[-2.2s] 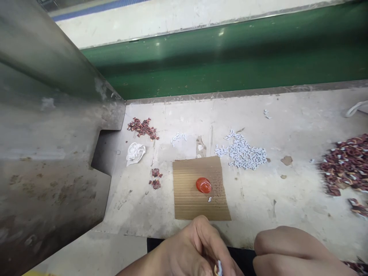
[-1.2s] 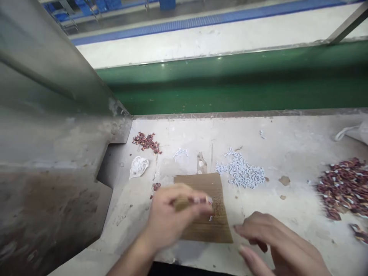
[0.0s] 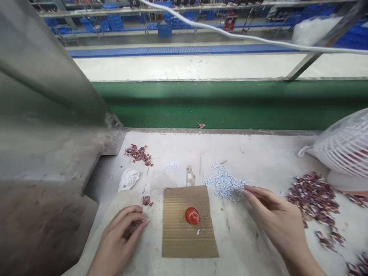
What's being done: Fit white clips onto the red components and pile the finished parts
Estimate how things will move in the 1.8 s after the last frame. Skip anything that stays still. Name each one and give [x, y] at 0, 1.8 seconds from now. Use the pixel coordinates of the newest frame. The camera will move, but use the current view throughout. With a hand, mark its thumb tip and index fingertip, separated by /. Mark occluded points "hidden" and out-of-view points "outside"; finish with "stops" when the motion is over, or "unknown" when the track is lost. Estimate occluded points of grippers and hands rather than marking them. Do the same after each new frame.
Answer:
left hand: [144, 219]/[145, 219] [180, 251]/[195, 246]
right hand: [243, 192]/[243, 190] [210, 250]/[208, 264]

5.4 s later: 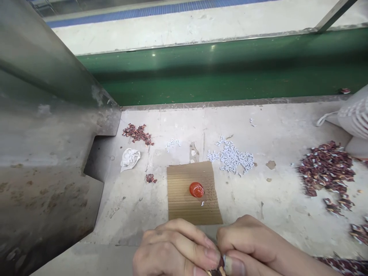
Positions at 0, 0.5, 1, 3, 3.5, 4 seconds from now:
small red component: [216, 271] [213, 274] [207, 248] [297, 86] stops
small red component: [151, 179] [151, 179] [151, 179] hidden hidden [176, 211]
right hand: [224, 263]/[223, 273] [217, 264]/outside [216, 235]/[208, 242] unknown

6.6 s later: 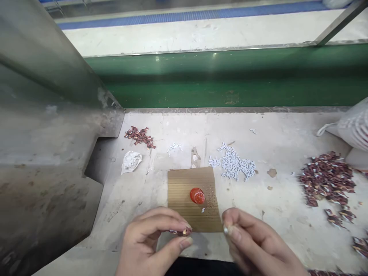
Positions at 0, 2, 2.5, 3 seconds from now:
small red component: [181, 232] [231, 275] [180, 232] [153, 209]
left hand: [185, 238]/[189, 234] outside/[235, 263] outside/[234, 261] [155, 210]/[164, 211]

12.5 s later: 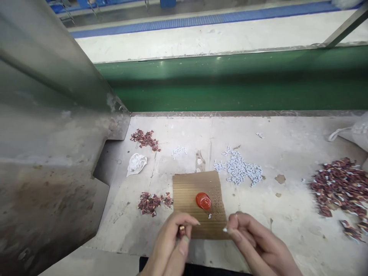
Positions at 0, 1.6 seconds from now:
small red component: [182, 230] [194, 254]
left hand: [187, 243]/[197, 222] [209, 275]/[202, 249]

